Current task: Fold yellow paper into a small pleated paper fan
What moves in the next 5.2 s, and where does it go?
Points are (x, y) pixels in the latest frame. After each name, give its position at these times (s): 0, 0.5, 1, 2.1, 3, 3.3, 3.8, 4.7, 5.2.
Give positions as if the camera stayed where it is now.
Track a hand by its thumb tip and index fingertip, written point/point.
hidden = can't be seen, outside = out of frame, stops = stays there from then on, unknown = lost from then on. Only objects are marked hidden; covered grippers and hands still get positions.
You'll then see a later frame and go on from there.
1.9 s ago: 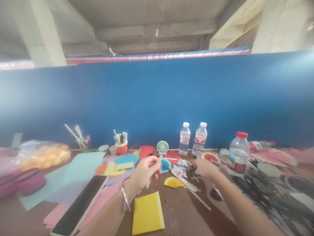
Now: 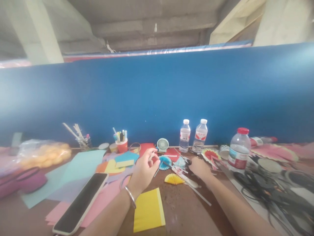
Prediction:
black-handled scissors: (187, 161) (189, 149) (168, 172) (167, 173) (167, 174) (167, 174) (167, 173) (169, 165) (172, 166)
pale yellow paper strip: (152, 156) (154, 153) (158, 158) (157, 160) (157, 159) (157, 160) (156, 159) (154, 153) (156, 163)
left hand: (158, 159)/(158, 154) (154, 154)/(156, 160) (157, 160)/(157, 167) (156, 162)/(158, 167) (157, 163)/(158, 168) (156, 164)/(157, 169) (156, 163)/(158, 169) (154, 152)/(154, 156) (151, 151)/(150, 152)
right hand: (191, 165)/(191, 168) (186, 157)/(189, 156) (163, 180)/(175, 180) (161, 182)/(172, 182) (161, 182)/(171, 183) (161, 183)/(171, 184) (161, 182)/(171, 184) (158, 175)/(160, 174) (161, 173)/(164, 174)

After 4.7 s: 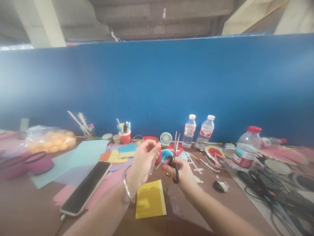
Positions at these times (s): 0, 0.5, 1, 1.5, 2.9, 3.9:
black-handled scissors: (174, 159) (177, 160) (180, 155) (169, 168) (168, 169) (196, 162)
pale yellow paper strip: (159, 146) (161, 155) (167, 158) (162, 150) (160, 155) (164, 150)
left hand: (160, 145)/(159, 148) (157, 143)/(155, 145) (167, 158)/(168, 157) (161, 148)/(162, 156) (161, 154)/(159, 165) (161, 151)/(162, 156)
right hand: (162, 168)/(163, 166) (165, 166)/(168, 166) (171, 162)/(171, 161) (162, 173)/(167, 174) (161, 176)/(169, 183) (202, 167)/(203, 164)

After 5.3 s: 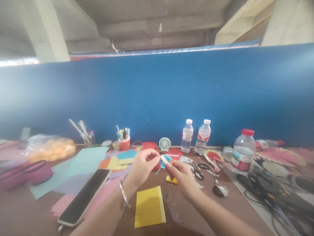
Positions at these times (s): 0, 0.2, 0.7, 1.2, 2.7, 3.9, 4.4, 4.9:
pale yellow paper strip: (164, 160) (165, 160) (165, 162) (167, 166) (168, 174) (167, 165) (171, 172) (170, 173)
left hand: (158, 158)/(161, 162) (158, 158)/(160, 162) (159, 158)/(160, 162) (166, 162)/(167, 168) stops
right hand: (167, 163)/(169, 174) (167, 163)/(169, 174) (172, 163)/(171, 157) (173, 165)/(168, 167) (172, 165)/(169, 166) (170, 164)/(169, 168) (170, 162)/(168, 167) (171, 164)/(171, 168)

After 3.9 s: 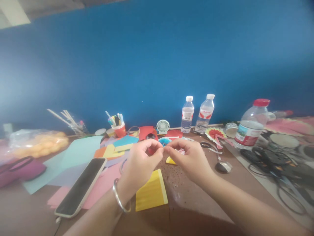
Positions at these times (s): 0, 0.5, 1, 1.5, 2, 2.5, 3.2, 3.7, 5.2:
pale yellow paper strip: (164, 150) (169, 158) (168, 159) (165, 156) (164, 152) (165, 153) stops
right hand: (168, 149)/(166, 153) (168, 147)/(165, 152) (169, 149)/(168, 154) (169, 149)/(165, 152) (168, 151)/(164, 154) (169, 153)/(166, 155) (169, 152)/(167, 155) (170, 152)/(167, 155) (173, 153)/(166, 157)

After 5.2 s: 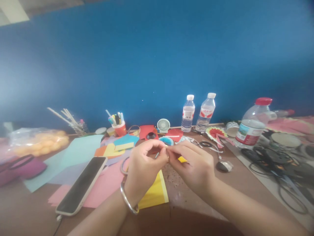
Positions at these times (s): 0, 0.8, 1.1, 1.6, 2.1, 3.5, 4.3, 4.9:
yellow creased paper sheet: (155, 192) (155, 192) (155, 192) (155, 192) (155, 192) (152, 187) (169, 199) (169, 199)
pale yellow paper strip: (167, 151) (172, 142) (178, 133) (180, 132) (163, 148) (170, 134) (166, 167) (158, 176)
white tape backing strip: hidden (163, 144) (156, 136) (136, 147) hidden (138, 161) stops
left hand: (164, 151)/(167, 152) (157, 147)/(159, 147) (148, 141)/(150, 141) (129, 139)/(128, 141) (157, 143)/(160, 146) (164, 194)/(163, 185) (153, 171)/(151, 166) (147, 184)/(151, 167)
right hand: (174, 152)/(167, 156) (177, 140)/(176, 145) (189, 132)/(189, 135) (189, 126)/(190, 127) (175, 153)/(175, 155) (192, 129)/(184, 128) (187, 163)/(180, 164) (162, 174)/(163, 180)

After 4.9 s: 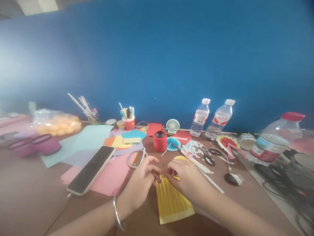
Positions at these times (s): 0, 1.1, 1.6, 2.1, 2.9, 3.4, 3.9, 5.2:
yellow creased paper sheet: (173, 200) (189, 210) (187, 209) stops
pale yellow paper strip: (164, 174) (173, 187) (174, 187) (182, 187) stops
left hand: (153, 180)/(158, 164) (170, 212)/(176, 203) unknown
right hand: (169, 174)/(169, 179) (177, 186)/(179, 190) stops

